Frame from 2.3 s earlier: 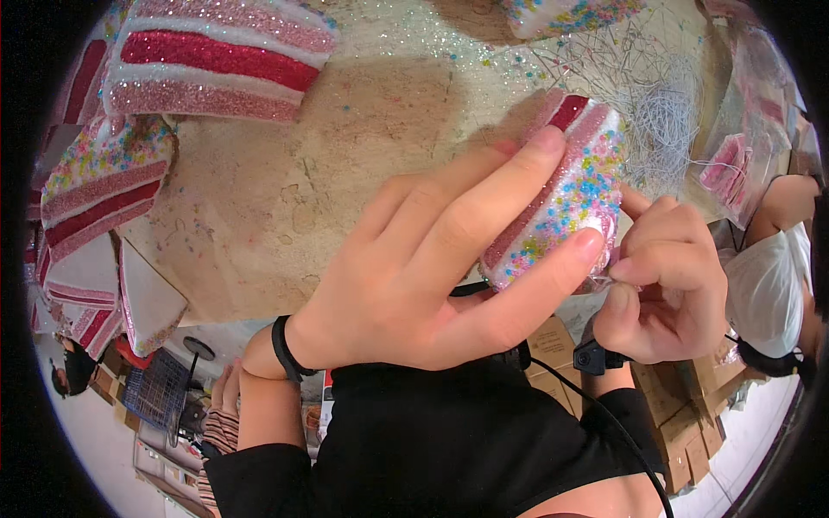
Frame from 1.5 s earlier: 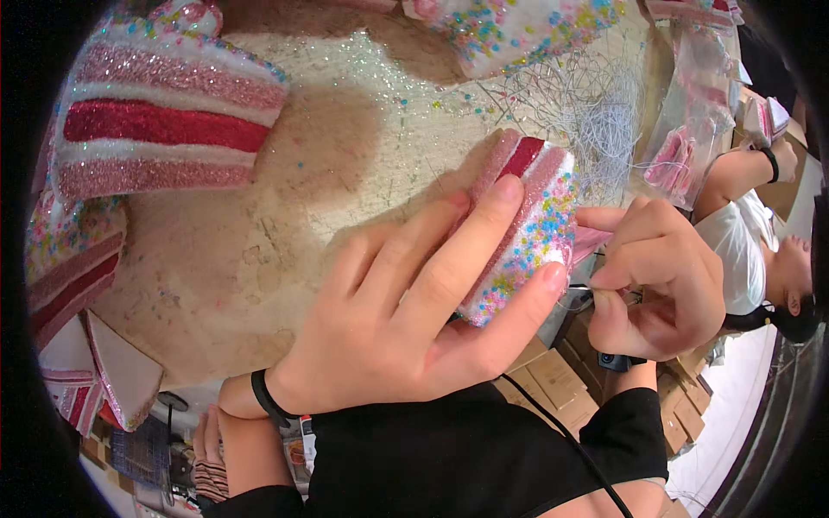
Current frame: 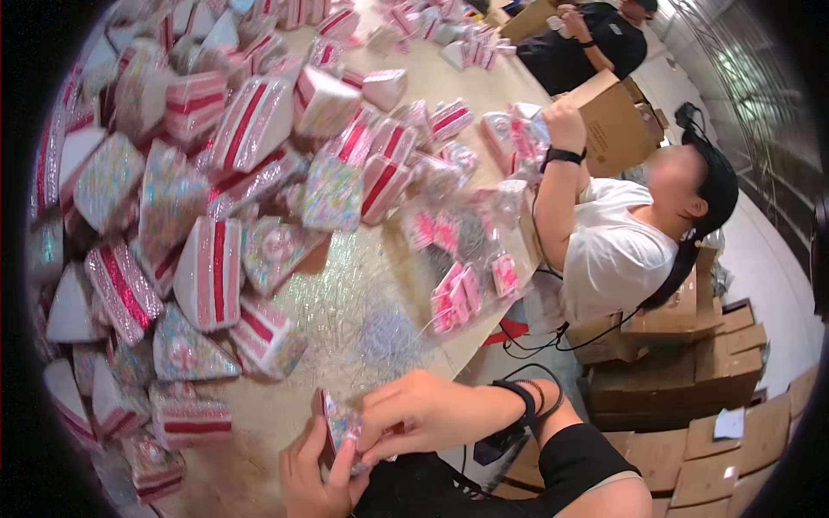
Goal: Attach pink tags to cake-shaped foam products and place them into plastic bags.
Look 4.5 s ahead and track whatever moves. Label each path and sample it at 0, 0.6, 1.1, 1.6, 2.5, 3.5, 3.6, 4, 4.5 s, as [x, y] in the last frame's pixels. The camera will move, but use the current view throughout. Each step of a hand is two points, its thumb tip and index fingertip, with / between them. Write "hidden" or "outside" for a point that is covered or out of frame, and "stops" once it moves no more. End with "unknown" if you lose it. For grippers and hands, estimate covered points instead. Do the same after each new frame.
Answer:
pink foam cake slice with sprinkles: [339, 434] [440, 368] hidden hidden hidden hidden hidden hidden hidden
pink foam cake slice with sprinkles: [268, 339] [268, 339] [268, 339] [268, 339] [268, 339] [268, 339] [268, 339] [282, 363] [271, 422]
pink paper hang tag: [359, 462] [475, 354] hidden hidden hidden hidden hidden hidden hidden
left hand: [363, 460]/[351, 440] [354, 465]/[338, 431] [352, 456]/[346, 427] [348, 455]/[355, 435] [329, 453]/[340, 437] [283, 452]/[271, 393] [282, 443]/[269, 383] [281, 435]/[278, 385] [298, 460]/[263, 466]
right hand: [373, 458]/[370, 444] [464, 352]/[456, 343] [538, 176]/[545, 148] [365, 368]/[367, 350] [370, 392]/[364, 380] [418, 432]/[404, 429] [418, 430]/[406, 431] [423, 434]/[417, 440] [424, 423]/[407, 415]

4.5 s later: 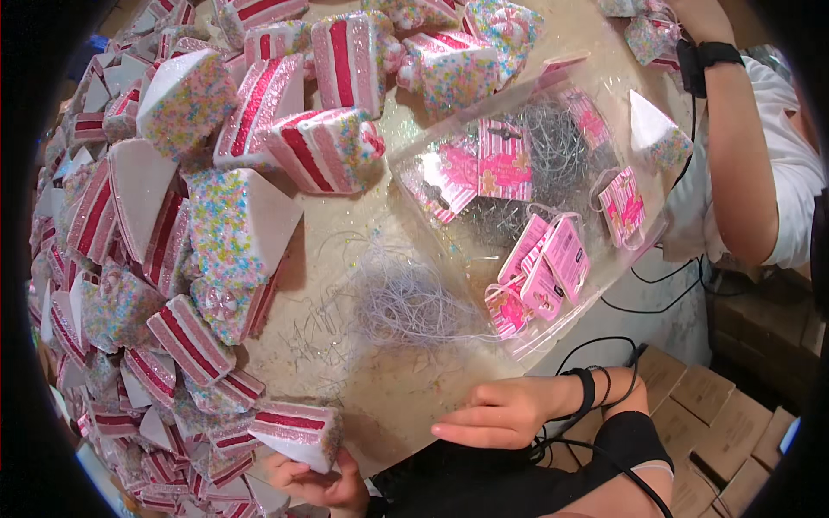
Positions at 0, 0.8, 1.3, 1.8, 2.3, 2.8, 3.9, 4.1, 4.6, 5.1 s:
pink foam cake slice with sprinkles: [298, 434] [297, 423] [289, 407] [290, 402] [320, 415] [348, 424] [336, 431] stops
pink paper hang tag: [566, 256] [568, 258] [577, 216] [512, 440] [460, 466] [438, 460] [431, 474] [433, 476] [437, 480] hidden
left hand: [340, 447]/[302, 460] [341, 438]/[269, 438] [336, 427]/[317, 427] [333, 425]/[278, 425] [325, 422]/[277, 416] [365, 423]/[324, 432] [419, 467]/[403, 473] [411, 463]/[401, 472] [417, 472]/[403, 480] [418, 472]/[427, 481]
right hand: [470, 424]/[440, 426] [592, 247]/[600, 238] [633, 196]/[639, 197] [536, 416]/[542, 410] [455, 458]/[448, 461] [438, 459]/[431, 458] [430, 462]/[420, 461] [423, 465]/[409, 464] [436, 469]/[432, 470] [453, 471]/[458, 474]

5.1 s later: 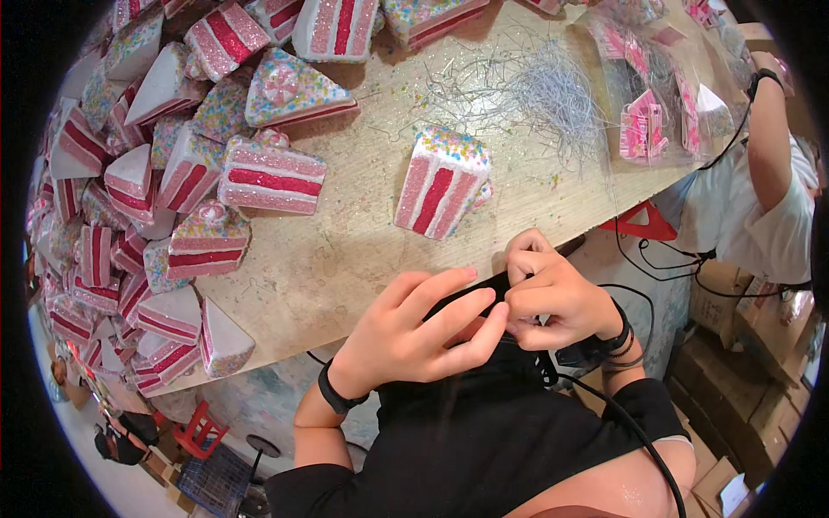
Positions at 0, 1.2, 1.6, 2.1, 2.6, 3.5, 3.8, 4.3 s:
pink foam cake slice with sprinkles: [442, 183] [442, 183] [442, 183] [442, 183] [442, 183] [387, 195] [392, 198] [402, 222]
pink paper hang tag: hidden hidden [536, 260] [525, 244] [510, 238] [438, 300] [434, 293] [425, 276]
left hand: [472, 315]/[497, 314] [454, 344]/[446, 341] [338, 290]/[340, 278] [344, 217]/[353, 201] [345, 284]/[353, 255] [436, 296]/[437, 246] [438, 293]/[438, 237] [416, 263]/[397, 200]
right hand: [508, 325]/[521, 323] [475, 325]/[476, 327] [519, 209]/[520, 201] [518, 198]/[518, 194] [500, 177]/[500, 179] [457, 282]/[454, 282] [474, 242]/[474, 236] [461, 257]/[464, 254]

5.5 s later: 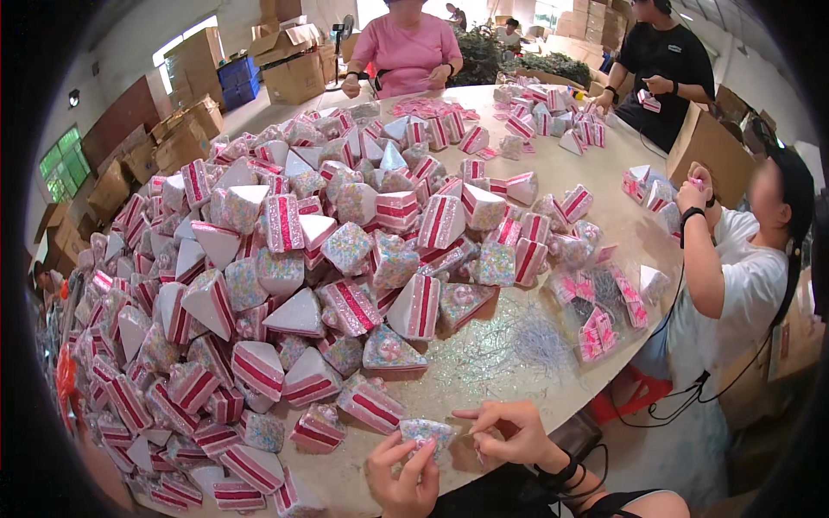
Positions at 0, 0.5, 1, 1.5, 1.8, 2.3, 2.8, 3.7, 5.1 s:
pink foam cake slice with sprinkles: [426, 438] [427, 439] [426, 446] [426, 444] [425, 447] [425, 444] [424, 442] [429, 444] [430, 420]
pink paper hang tag: [481, 451] [479, 449] hidden hidden hidden hidden hidden [482, 449] [485, 429]
left hand: [425, 454]/[425, 446] [426, 455]/[421, 449] [422, 463]/[420, 455] [418, 462]/[417, 453] [419, 461]/[417, 452] [419, 459]/[421, 452] [423, 456]/[421, 446] [427, 458]/[419, 451] [425, 442]/[426, 417]
right hand: [475, 435]/[475, 433] [470, 435]/[471, 433] [468, 437]/[468, 433] [453, 453]/[454, 442] [451, 458]/[452, 447] [450, 455]/[451, 444] [450, 452]/[452, 442] [456, 454]/[457, 449] [457, 426]/[459, 425]

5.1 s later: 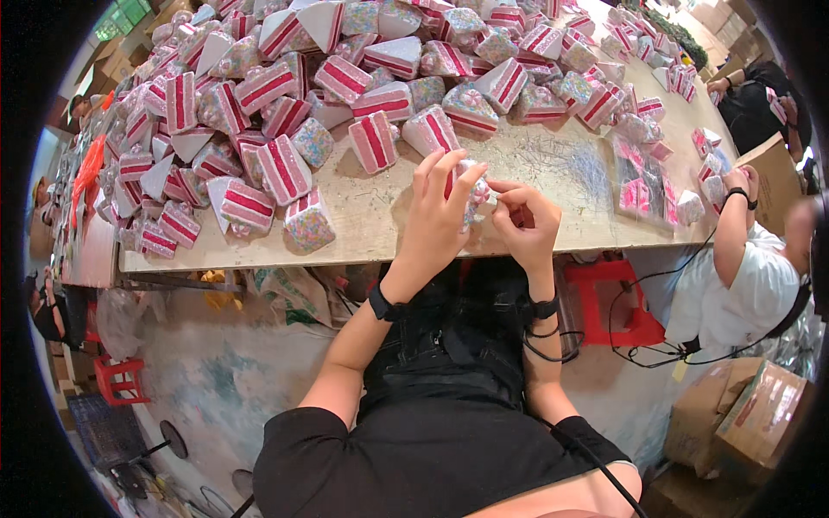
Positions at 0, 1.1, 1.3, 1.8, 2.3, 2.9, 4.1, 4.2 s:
pink foam cake slice with sprinkles: [473, 192] [478, 197] [479, 198] [482, 192] [490, 193] [478, 189] stops
left hand: [461, 209]/[482, 164] [488, 215]/[483, 172] [493, 213]/[483, 177] [485, 200]/[481, 183] [476, 191]/[481, 178] [475, 193]/[474, 186] [395, 159]/[368, 127] [397, 160]/[362, 129]
right hand: [498, 203]/[501, 200] [508, 201]/[515, 196] [516, 197]/[522, 194] [518, 199]/[520, 194] [506, 200]/[513, 195] [496, 207]/[507, 203] [520, 206]/[524, 200] [521, 205]/[527, 197]

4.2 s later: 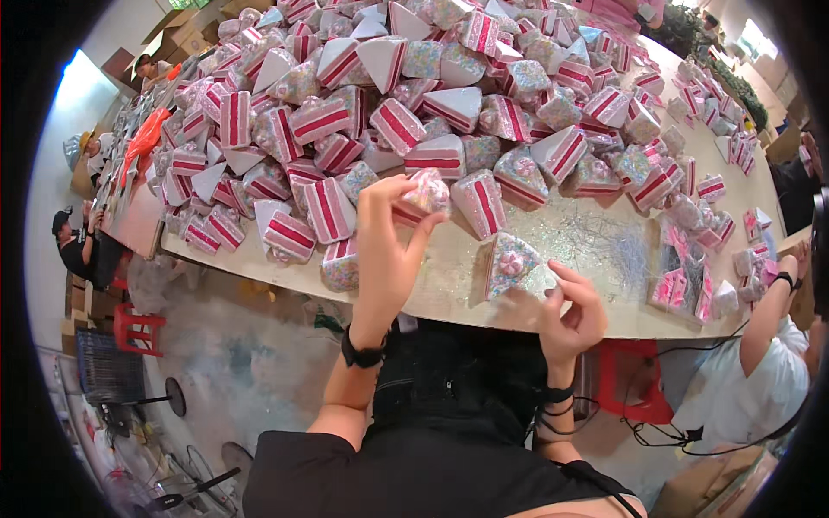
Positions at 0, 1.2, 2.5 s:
pink foam cake slice with sprinkles: [422, 197] [429, 278] [528, 292]
left hand: [440, 221]/[410, 185] [481, 302]/[421, 301] [508, 325]/[530, 309]
right hand: [553, 287]/[560, 282] [493, 308]/[504, 298] [550, 324]/[564, 322]

